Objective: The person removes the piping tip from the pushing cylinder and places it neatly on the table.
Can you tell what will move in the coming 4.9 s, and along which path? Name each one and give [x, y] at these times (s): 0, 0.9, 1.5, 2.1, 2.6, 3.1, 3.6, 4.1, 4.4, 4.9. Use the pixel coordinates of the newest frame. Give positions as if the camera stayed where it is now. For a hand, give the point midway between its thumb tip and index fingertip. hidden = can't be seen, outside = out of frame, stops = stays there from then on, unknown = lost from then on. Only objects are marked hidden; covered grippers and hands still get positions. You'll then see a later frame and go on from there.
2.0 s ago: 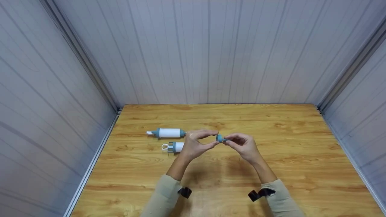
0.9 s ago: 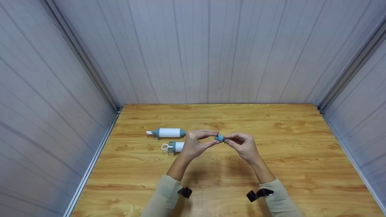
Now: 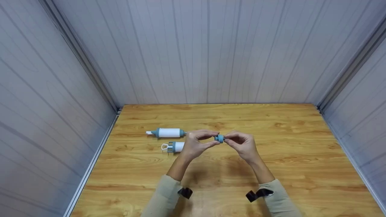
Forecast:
blue screw-on ring cap: [221, 139] [223, 138] [224, 138] [225, 138] [231, 137] [240, 136] [251, 134] [254, 135] [253, 136] [254, 141]
slender blue piping tip: [224, 139] [226, 139] [220, 139] [219, 139] [220, 138] [223, 133] [227, 128] [232, 130] [233, 134] [235, 140]
left hand: [216, 137] [219, 137] [216, 138] [215, 138] [214, 137] [218, 133] [222, 128] [226, 129] [228, 133] [229, 139]
right hand: [223, 138] [221, 138] [223, 137] [224, 137] [230, 137] [240, 136] [251, 135] [253, 135] [253, 136] [253, 140]

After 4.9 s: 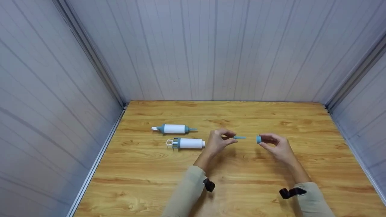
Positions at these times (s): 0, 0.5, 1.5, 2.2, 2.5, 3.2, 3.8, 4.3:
blue screw-on ring cap: [259, 139] [262, 144] [264, 148] stops
slender blue piping tip: [239, 137] [239, 143] [236, 146] stops
left hand: [234, 136] [234, 142] [232, 143] [232, 144] [232, 144] [233, 139] [225, 130] [210, 123]
right hand: [258, 138] [260, 143] [263, 147] [263, 147] [264, 146] [265, 143] [264, 142] [258, 144]

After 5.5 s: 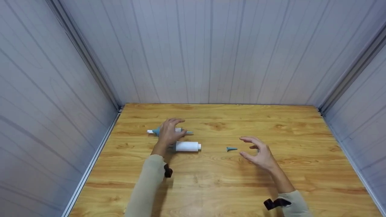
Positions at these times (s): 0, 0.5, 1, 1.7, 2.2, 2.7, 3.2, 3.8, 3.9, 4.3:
left hand: [183, 125] [173, 127] [169, 129] [168, 131] [168, 131] [166, 130] [167, 129] [170, 127] [171, 127] [176, 127]
right hand: [239, 144] [237, 143] [240, 142] [244, 139] [245, 138] [245, 137] [245, 132] [244, 128] stops

